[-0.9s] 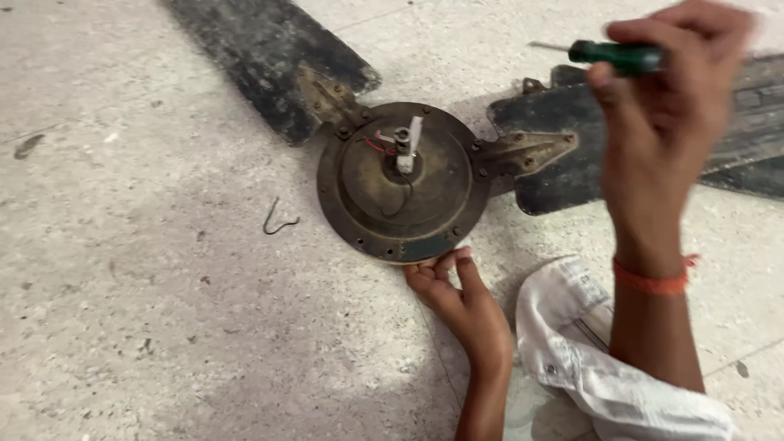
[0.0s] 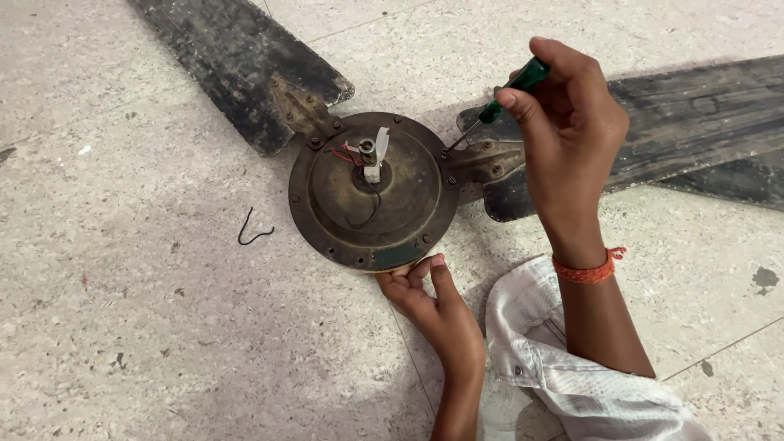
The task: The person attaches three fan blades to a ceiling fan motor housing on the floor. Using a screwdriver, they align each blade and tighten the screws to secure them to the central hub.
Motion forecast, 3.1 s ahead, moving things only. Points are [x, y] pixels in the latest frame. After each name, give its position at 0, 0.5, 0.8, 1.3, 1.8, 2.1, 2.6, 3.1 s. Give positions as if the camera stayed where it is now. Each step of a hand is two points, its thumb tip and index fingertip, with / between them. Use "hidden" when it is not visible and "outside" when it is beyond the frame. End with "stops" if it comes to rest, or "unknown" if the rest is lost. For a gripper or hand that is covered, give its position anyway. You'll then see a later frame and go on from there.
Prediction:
green-handled screwdriver: [500, 104] [497, 105] [494, 111] [499, 108] [499, 112] [533, 146] [507, 182] [505, 189]
left hand: [435, 263]/[381, 247] [436, 263]/[380, 247] [435, 263]/[381, 246] [437, 263]/[382, 248] [438, 265]/[381, 250] [431, 268]/[381, 258] [391, 296]/[422, 312] [405, 299]/[432, 316]
right hand: [499, 89]/[532, 55] [498, 89]/[530, 58] [492, 93]/[527, 70] [500, 90]/[532, 65] [496, 87]/[530, 66] [546, 84]/[544, 85] [517, 111]/[493, 152] [509, 112]/[484, 151]

